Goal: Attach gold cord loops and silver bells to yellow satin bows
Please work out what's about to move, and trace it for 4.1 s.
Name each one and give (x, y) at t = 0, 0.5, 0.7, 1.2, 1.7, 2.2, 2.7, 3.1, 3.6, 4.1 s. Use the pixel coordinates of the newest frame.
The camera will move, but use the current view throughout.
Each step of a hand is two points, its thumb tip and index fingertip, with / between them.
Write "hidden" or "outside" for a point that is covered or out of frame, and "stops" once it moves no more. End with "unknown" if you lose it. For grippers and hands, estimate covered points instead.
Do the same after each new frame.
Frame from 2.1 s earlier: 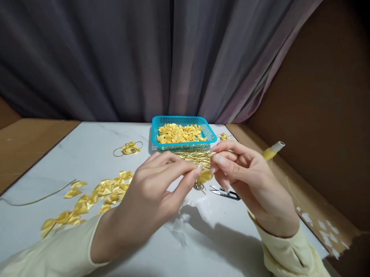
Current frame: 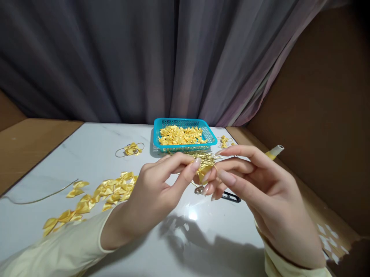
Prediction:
yellow satin bow with silver bell and gold tie: (203, 175) (201, 177) (201, 178) (203, 180) (202, 180) (203, 182) (202, 182) (199, 178) (194, 160) (188, 158)
left hand: (196, 166)/(198, 176) (201, 167)/(203, 178) (201, 165)/(205, 179) (201, 169)/(203, 183) (201, 171)/(202, 184) (200, 172)/(199, 189) (199, 169)/(199, 184) (195, 168)/(197, 177) (183, 154)/(186, 160) (184, 151)/(183, 163)
right hand: (224, 173)/(227, 158) (223, 168)/(225, 156) (221, 166)/(224, 156) (207, 170)/(210, 170) (208, 163)/(209, 172) (209, 163)/(208, 168) (210, 170)/(205, 178) (209, 175)/(197, 180) (221, 169)/(220, 149) (200, 184)/(205, 169)

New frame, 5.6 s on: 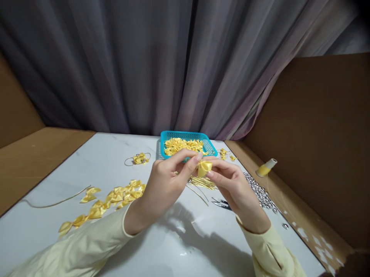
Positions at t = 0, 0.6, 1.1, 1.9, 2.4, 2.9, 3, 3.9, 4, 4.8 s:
yellow satin bow with silver bell and gold tie: (203, 167) (205, 165) (202, 157) (202, 158) (200, 153) (206, 151) (206, 150) (211, 150) (211, 151) (215, 159)
left hand: (200, 159)/(202, 163) (200, 157)/(205, 156) (195, 149)/(199, 153) (197, 151)/(199, 155) (194, 146)/(198, 149) (201, 143)/(204, 149) (201, 142)/(206, 149) (205, 142)/(213, 146) (206, 142)/(213, 147) (210, 150)/(212, 165)
right hand: (206, 172)/(204, 168) (206, 168)/(205, 162) (192, 181)/(191, 172) (197, 176)/(191, 174) (196, 182)/(197, 176) (191, 179)/(194, 175) (192, 179)/(192, 174) (204, 161)/(201, 165) (203, 161)/(202, 170) (206, 165)/(212, 176)

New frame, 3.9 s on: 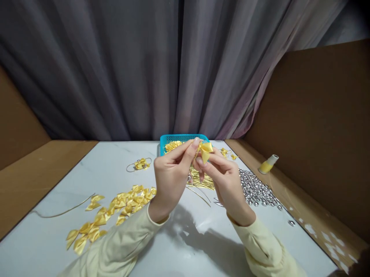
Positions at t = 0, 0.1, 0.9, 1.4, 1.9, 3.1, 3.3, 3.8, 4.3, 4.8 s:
yellow satin bow with silver bell and gold tie: (205, 151) (205, 151) (209, 159) (211, 162) (212, 164) (215, 170) (214, 167) (212, 160) stops
left hand: (198, 143)/(206, 147) (199, 143)/(206, 147) (203, 151)/(206, 165) (206, 152)/(205, 176) (209, 154)/(207, 181) (212, 159)/(215, 183) (208, 155)/(211, 183) (206, 147)/(214, 159) (210, 150)/(217, 160) (210, 151)/(210, 161)
right hand: (199, 162)/(195, 166) (198, 162)/(197, 171) (201, 166)/(208, 176) (204, 168)/(214, 184) (204, 172)/(213, 186) (210, 175)/(212, 195) (206, 180)/(209, 198) (209, 179)/(214, 194) (216, 184)/(218, 197) (219, 187)/(220, 200)

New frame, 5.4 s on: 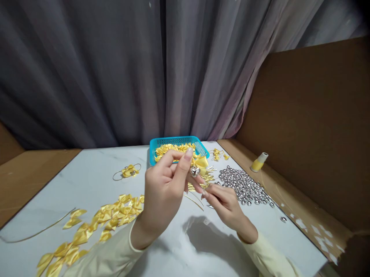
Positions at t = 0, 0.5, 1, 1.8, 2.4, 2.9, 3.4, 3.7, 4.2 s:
yellow satin bow with silver bell and gold tie: (199, 163) (200, 162) (211, 168) (214, 166) (209, 170) (221, 202) (228, 212) (232, 213) (213, 176)
left hand: (194, 153)/(193, 169) (192, 153)/(194, 167) (204, 162)/(209, 167) (215, 165)/(213, 169) (212, 165)/(212, 170) (206, 195)/(223, 199) (202, 210)/(233, 208) (209, 211)/(239, 210) (212, 174)/(211, 186)
right hand: (206, 193)/(210, 206) (205, 191)/(208, 205) (218, 168)/(211, 176) (214, 182)/(208, 165) (207, 183)/(212, 195) (235, 158)/(220, 158) (224, 199)/(222, 178) (219, 191)/(217, 192) (208, 189)/(213, 196)

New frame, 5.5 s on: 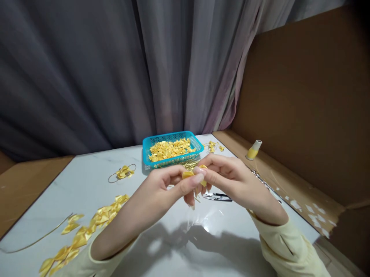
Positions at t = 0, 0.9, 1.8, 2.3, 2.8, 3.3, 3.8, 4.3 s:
yellow satin bow with silver bell and gold tie: (194, 176) (198, 175) (202, 177) (202, 177) (202, 180) (205, 176) (199, 166) (193, 172)
left hand: (203, 174)/(196, 200) (202, 176)/(195, 191) (202, 179)/(197, 197) (204, 180)/(198, 195) (206, 182)/(198, 197) (205, 181)/(200, 197) (193, 162)/(192, 181) (196, 167)/(194, 189)
right hand: (197, 173)/(198, 182) (197, 162)/(198, 174) (199, 160)/(204, 171) (197, 166)/(213, 186) (198, 167)/(217, 186) (204, 163)/(215, 184) (206, 155)/(207, 179) (194, 175)/(204, 183)

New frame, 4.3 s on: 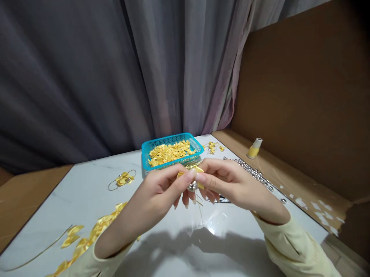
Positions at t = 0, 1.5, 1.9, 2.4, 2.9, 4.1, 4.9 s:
yellow satin bow with silver bell and gold tie: (193, 178) (188, 179) (187, 181) hidden hidden (191, 189) (192, 194)
yellow satin bow with gold cord: (212, 145) (212, 145) (212, 145) (212, 145) (211, 145) (205, 152) (212, 146)
left hand: (195, 173)/(195, 197) (191, 175)/(193, 181) (186, 171)/(184, 174) unknown
right hand: (193, 182)/(205, 189) (186, 194)/(196, 196) (199, 178)/(203, 180) (210, 146)/(210, 142) (212, 135)/(211, 133) (199, 137)/(197, 138) (221, 145)/(220, 143)

